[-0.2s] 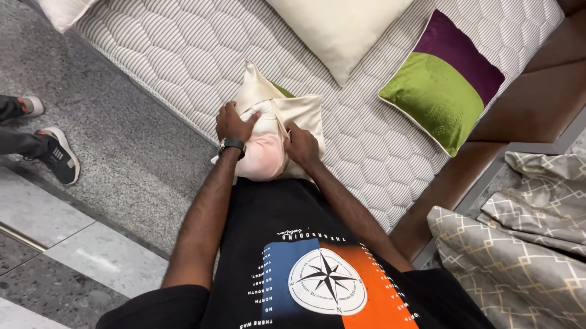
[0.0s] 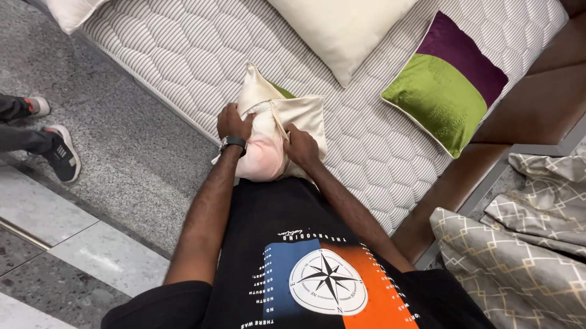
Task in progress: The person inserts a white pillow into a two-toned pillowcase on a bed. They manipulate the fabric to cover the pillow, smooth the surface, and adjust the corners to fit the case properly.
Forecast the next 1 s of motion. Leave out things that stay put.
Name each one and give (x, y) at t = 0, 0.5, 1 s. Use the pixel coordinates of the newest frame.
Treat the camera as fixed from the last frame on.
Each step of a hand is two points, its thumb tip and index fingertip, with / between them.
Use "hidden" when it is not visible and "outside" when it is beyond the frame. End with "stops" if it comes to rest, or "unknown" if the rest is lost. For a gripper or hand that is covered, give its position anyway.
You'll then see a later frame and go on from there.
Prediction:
white pillow with pink patch: (263, 148) (276, 142) (294, 147)
cream and green pillowcase: (287, 113) (299, 105) (304, 108)
left hand: (255, 116)/(237, 106) (253, 110)/(252, 124) (269, 128)/(263, 135)
right hand: (283, 140)/(286, 129) (289, 129)/(293, 123) (279, 155)/(294, 125)

